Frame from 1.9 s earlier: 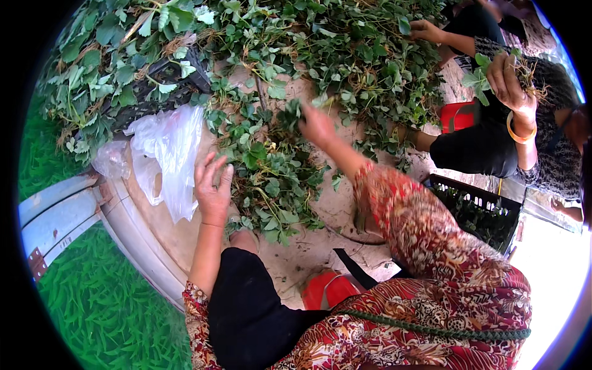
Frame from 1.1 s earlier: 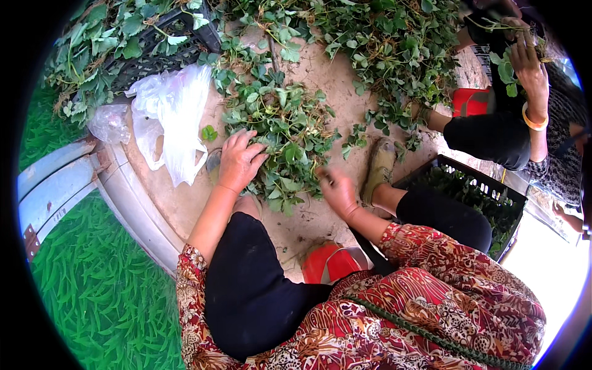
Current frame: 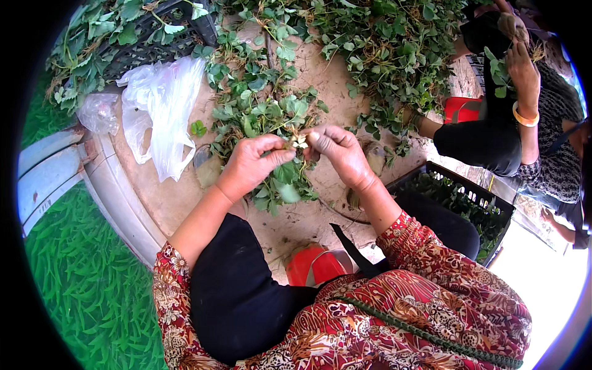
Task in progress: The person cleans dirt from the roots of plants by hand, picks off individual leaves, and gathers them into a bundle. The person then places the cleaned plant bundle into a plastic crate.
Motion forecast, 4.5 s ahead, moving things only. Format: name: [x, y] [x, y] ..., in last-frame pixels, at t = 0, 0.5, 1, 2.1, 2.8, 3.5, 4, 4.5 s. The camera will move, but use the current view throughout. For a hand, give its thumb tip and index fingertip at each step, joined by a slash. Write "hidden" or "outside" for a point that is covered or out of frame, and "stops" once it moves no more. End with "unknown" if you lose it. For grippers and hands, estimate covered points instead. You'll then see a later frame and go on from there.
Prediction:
bundle of leafy seedlings with roots: [292, 157] [229, 148] [227, 151] [269, 150] [251, 146] [268, 149] [247, 156] [247, 153]
left hand: [290, 155]/[290, 144] [221, 115]/[229, 109] [214, 120]/[222, 117] [278, 142]/[282, 132] [227, 120]/[239, 117] [272, 147]/[278, 142] [256, 141]/[259, 125] [249, 135]/[250, 120]
right hand: [314, 136]/[305, 132] [284, 183]/[282, 167] [294, 127]/[297, 107] [293, 127]/[289, 137] [305, 132]/[305, 126] [268, 53]/[271, 41] [281, 52]/[283, 50] [253, 104]/[254, 104]

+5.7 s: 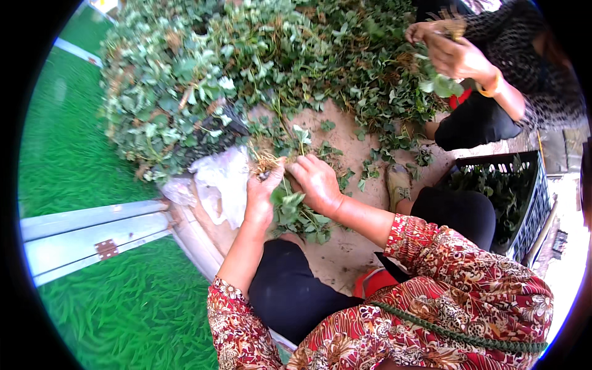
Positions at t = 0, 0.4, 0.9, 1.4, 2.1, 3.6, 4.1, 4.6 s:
bundle of leafy seedlings with roots: [281, 187] [309, 202] [335, 179] [333, 183] [261, 213] [269, 268] [266, 199] [272, 243]
long thin green runner stem: hidden [454, 52] [443, 130] [441, 121] hidden hidden hidden hidden
left hand: [278, 164]/[281, 158] [311, 184]/[306, 164] [352, 160]/[336, 133] [343, 164]/[337, 154] [246, 188]/[233, 181] [237, 245]/[233, 216] [253, 153]/[248, 148] [258, 186]/[257, 177]
right hand: [296, 177]/[292, 166] [353, 165]/[353, 140] [361, 156]/[357, 146] [356, 165]/[356, 159] [370, 175]/[363, 176] [367, 90]/[357, 90] [395, 115]/[397, 105] [410, 177]/[412, 176]

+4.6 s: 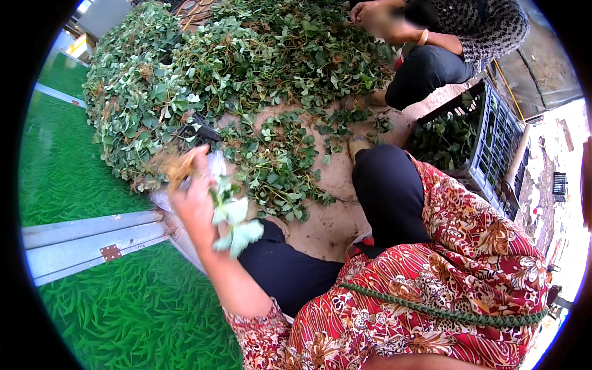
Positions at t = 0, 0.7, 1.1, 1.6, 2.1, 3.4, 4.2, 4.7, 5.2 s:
bundle of leafy seedlings with roots: [217, 199] [209, 173] [252, 174] [267, 177] [257, 176] [239, 176] [224, 192] [229, 194] [236, 191]
left hand: [198, 154]/[201, 152] [201, 154]/[211, 153] [258, 151]/[266, 157] [269, 155]/[274, 157] [261, 154]/[264, 153] [240, 162]/[236, 162] [225, 169]/[230, 169] [227, 170]/[233, 173] [232, 168]/[240, 169]
right hand: [375, 149]/[378, 149] [379, 155]/[382, 154] [329, 124]/[331, 120] [280, 174]/[282, 170] [300, 121]/[304, 120] [280, 175]/[273, 159] [271, 165]/[259, 159] [258, 148]/[249, 148] [261, 130]/[265, 127]

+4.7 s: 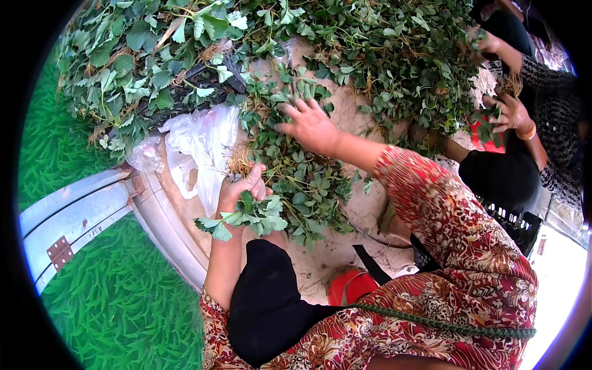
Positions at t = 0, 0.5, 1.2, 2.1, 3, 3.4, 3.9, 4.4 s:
bundle of leafy seedlings with roots: [250, 203] [262, 203] [263, 203] [248, 227] [342, 326] [245, 191] [341, 236] [292, 240]
left hand: [256, 166]/[262, 169] [268, 168]/[275, 167] [273, 173]/[269, 169] [246, 198]/[246, 190] [384, 304]/[374, 296] [307, 157]/[298, 146] [355, 179]/[350, 165] [275, 232]/[274, 225]
right hand: [298, 133]/[285, 128] [326, 122]/[331, 119] [297, 177]/[299, 167] [357, 130]/[347, 121] [450, 183]/[437, 172] [438, 296]/[429, 283] [566, 279]/[571, 268] [309, 168]/[299, 140]

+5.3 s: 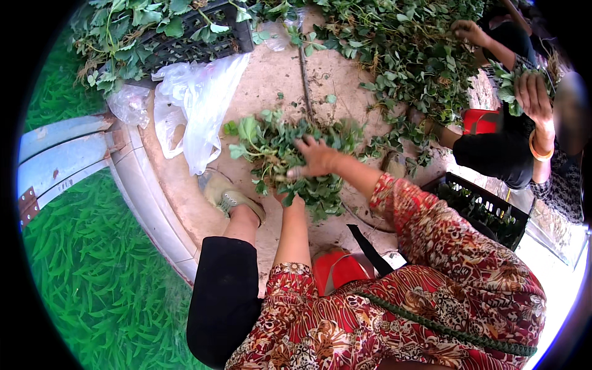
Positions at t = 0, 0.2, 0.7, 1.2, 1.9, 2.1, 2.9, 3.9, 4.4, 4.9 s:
bundle of leafy seedlings with roots: [298, 192] [295, 197] [306, 177] [345, 188] [355, 81] [355, 79] [337, 74] [298, 304] [309, 238] [376, 211]
small heap of loose leaves and stems: [294, 157] [294, 165] [317, 137] [393, 112] [514, 295] [485, 304] [446, 306] hidden hidden hidden
left hand: [278, 170]/[280, 163] [279, 172]/[288, 163] [317, 147]/[321, 136] [369, 138]/[357, 129] [373, 49]/[373, 46] [385, 64]/[384, 59] [355, 55]/[351, 43] [290, 222]/[244, 200] [350, 177]/[321, 170] [413, 172]/[403, 152]
right hand: [288, 175]/[297, 136] [291, 184]/[297, 142] [332, 146]/[340, 109] [411, 122]/[409, 82] [527, 282]/[534, 266] [503, 312]/[507, 301] [490, 265]/[493, 262] [329, 166]/[327, 156] [339, 153]/[334, 149] [424, 172]/[423, 155]

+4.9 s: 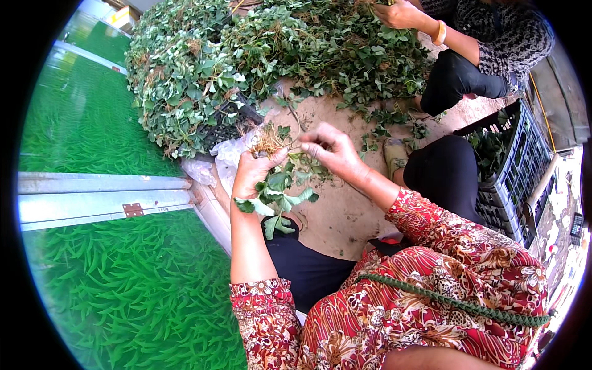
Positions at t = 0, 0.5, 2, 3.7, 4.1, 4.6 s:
bundle of leafy seedlings with roots: [275, 178] [275, 176] [206, 213] [316, 150] [294, 156] [307, 159]
left hand: [287, 151]/[283, 144] [281, 143]/[277, 138] [179, 216]/[173, 211] [312, 116]/[321, 121] [298, 128]/[291, 126] [322, 140]/[315, 126]
right hand: [306, 148]/[304, 140] [293, 140]/[294, 135] [299, 159]/[298, 152] [430, 171]/[432, 157] [307, 162]/[302, 131] [305, 167]/[296, 144]

